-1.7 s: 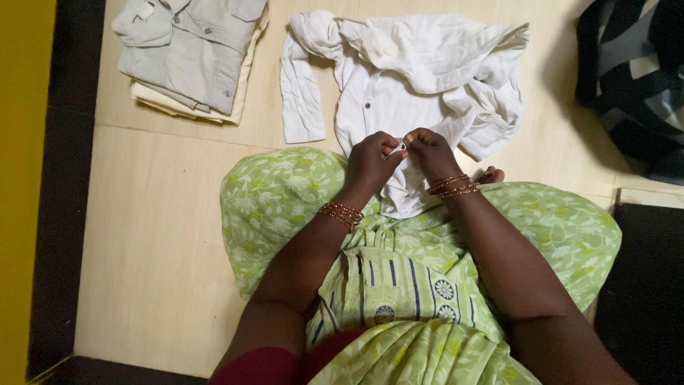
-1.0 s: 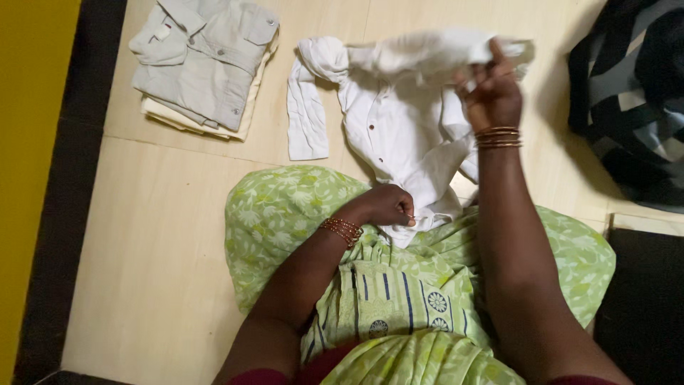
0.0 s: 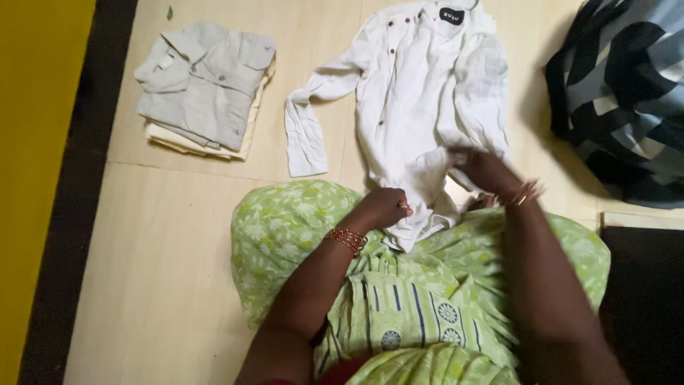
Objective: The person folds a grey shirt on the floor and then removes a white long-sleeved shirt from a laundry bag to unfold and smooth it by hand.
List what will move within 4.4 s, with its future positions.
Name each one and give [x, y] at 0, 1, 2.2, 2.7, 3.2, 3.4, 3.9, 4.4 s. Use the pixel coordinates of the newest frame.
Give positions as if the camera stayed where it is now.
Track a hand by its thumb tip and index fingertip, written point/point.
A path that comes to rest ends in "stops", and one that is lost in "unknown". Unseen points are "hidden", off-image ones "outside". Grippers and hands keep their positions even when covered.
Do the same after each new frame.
white long-sleeved shirt: [422, 112] [437, 134] [435, 156] [437, 153] [433, 152] [431, 153] [431, 151] [431, 146]
left hand: [411, 215]/[401, 211] [370, 171]/[358, 170] [388, 256]/[384, 249] [395, 261]/[391, 254] [404, 254]/[390, 249] [406, 206]/[396, 203] [389, 171]/[378, 162] [384, 165]/[376, 160]
right hand: [452, 158]/[450, 146] [500, 182]/[506, 153] [408, 193]/[410, 165] [385, 183]/[393, 180] [383, 193]/[387, 191] [390, 191]/[391, 185] [398, 176]/[399, 167] [405, 177]/[410, 164]

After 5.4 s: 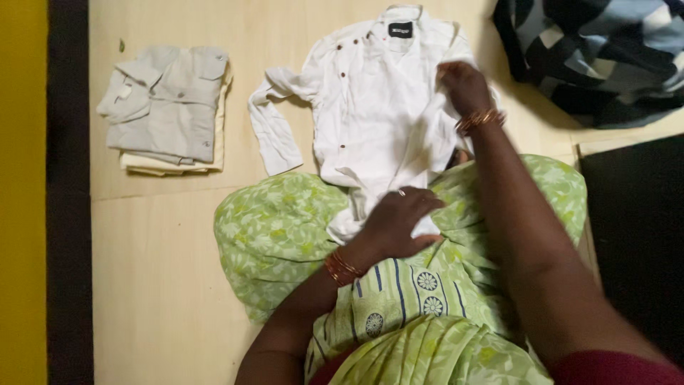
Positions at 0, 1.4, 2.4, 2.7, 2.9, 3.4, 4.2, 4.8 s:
white long-sleeved shirt: [387, 126] [389, 130] [380, 112] [481, 138] [498, 166] [369, 102] [354, 86] [328, 52]
left hand: [431, 234]/[432, 199] [296, 198]/[293, 200] [277, 222]/[280, 204] [294, 249]/[312, 238] [267, 198]/[271, 186] [275, 84]/[243, 72] [300, 126]/[293, 107] [275, 106]/[270, 115]
right hand: [440, 79]/[440, 72] [455, 105]/[479, 98] [468, 60]/[465, 64] [505, 64]/[496, 65] [512, 66]/[503, 66] [441, 44]/[448, 35] [468, 106]/[474, 110] [380, 115]/[370, 92]

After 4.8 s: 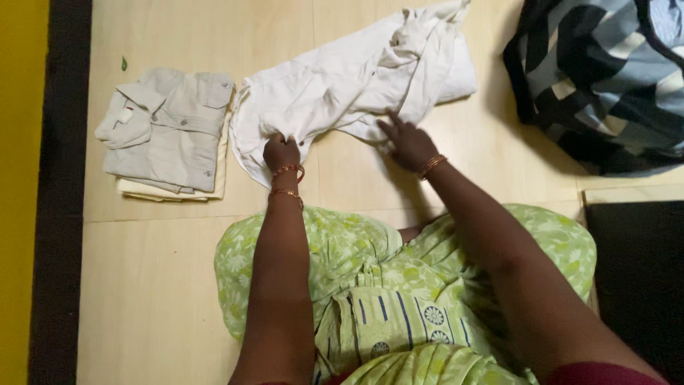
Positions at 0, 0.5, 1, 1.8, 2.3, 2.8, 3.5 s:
white long-sleeved shirt: [347, 88] [342, 89] [344, 110] [344, 124] [345, 130] [351, 141] outside
left hand: [291, 135]/[286, 144] [258, 125]/[260, 126] [288, 169]/[280, 166] [261, 155]/[263, 178] [272, 165]/[268, 165] [236, 184]/[240, 193] unknown
right hand: [396, 150]/[387, 127] [453, 90]/[444, 89] [442, 95]/[445, 80] [407, 106]/[425, 94] [405, 109]/[427, 86] [525, 147]/[516, 139] outside

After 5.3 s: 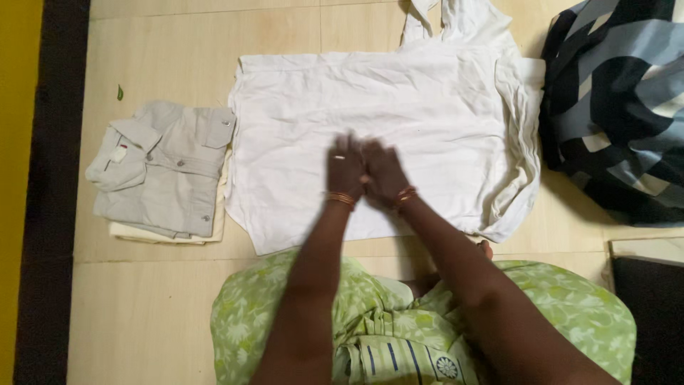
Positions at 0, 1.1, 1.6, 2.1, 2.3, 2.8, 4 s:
white long-sleeved shirt: [379, 128] [373, 154] [365, 151] [368, 140] [373, 147] [365, 159] [324, 166]
left hand: [356, 158]/[342, 136] [351, 185]/[323, 157] [322, 131]/[302, 106] [294, 115]/[262, 92] [299, 141]/[262, 112] [364, 232]/[348, 197] [367, 163]/[345, 147]
right hand: [367, 172]/[368, 141] [401, 171]/[421, 146] [391, 130]/[404, 98] [473, 71]/[501, 49] [503, 110]/[514, 101] [504, 192]/[508, 177] [403, 176]/[392, 159]

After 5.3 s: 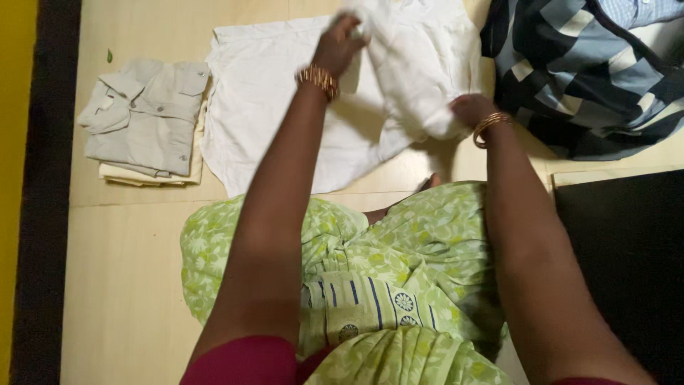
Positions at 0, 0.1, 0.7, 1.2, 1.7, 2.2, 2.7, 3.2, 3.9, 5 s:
white long-sleeved shirt: [347, 102] [343, 97] [347, 85] [342, 82] [340, 81] [348, 80] [343, 80] [336, 83] [356, 94] [349, 93]
left hand: [364, 37]/[359, 22] [352, 20]/[347, 13] [220, 192]/[235, 162] [216, 163]/[216, 153] [207, 140]/[199, 150] [203, 134]/[196, 143] [288, 125]/[282, 122] [292, 115]/[286, 112] [266, 136]/[235, 122] [367, 113]/[370, 112]
right hand: [452, 113]/[453, 113] [473, 104]/[476, 105] [502, 138]/[505, 120] [494, 110]/[507, 100] [495, 104]/[502, 106] [494, 91]/[502, 93] [380, 91]/[381, 80] [343, 73]/[345, 38] [423, 139]/[450, 116] [422, 82]/[422, 64]

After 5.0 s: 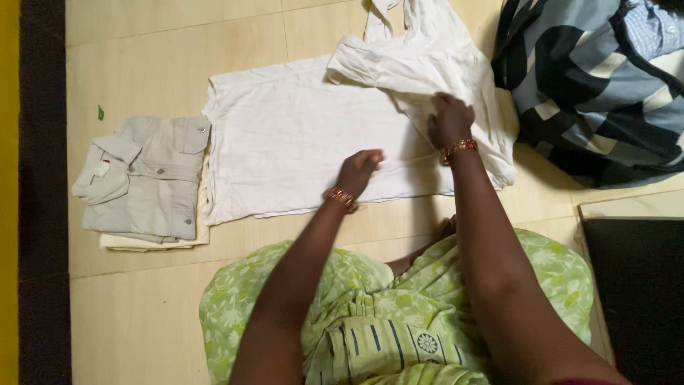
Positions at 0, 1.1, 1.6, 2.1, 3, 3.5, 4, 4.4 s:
left hand: [377, 156]/[380, 153] [250, 184]/[246, 176] [269, 171]/[250, 178] [243, 204]/[241, 199] [338, 192]/[335, 168] [334, 206]/[326, 177] [309, 195]/[297, 183] [298, 179]/[288, 171]
right hand: [433, 120]/[432, 102] [420, 203]/[420, 189] [432, 194]/[437, 174] [425, 202]/[434, 183] [374, 202]/[382, 175] [395, 182]/[395, 156] [492, 162]/[488, 154] [488, 144]/[502, 143]

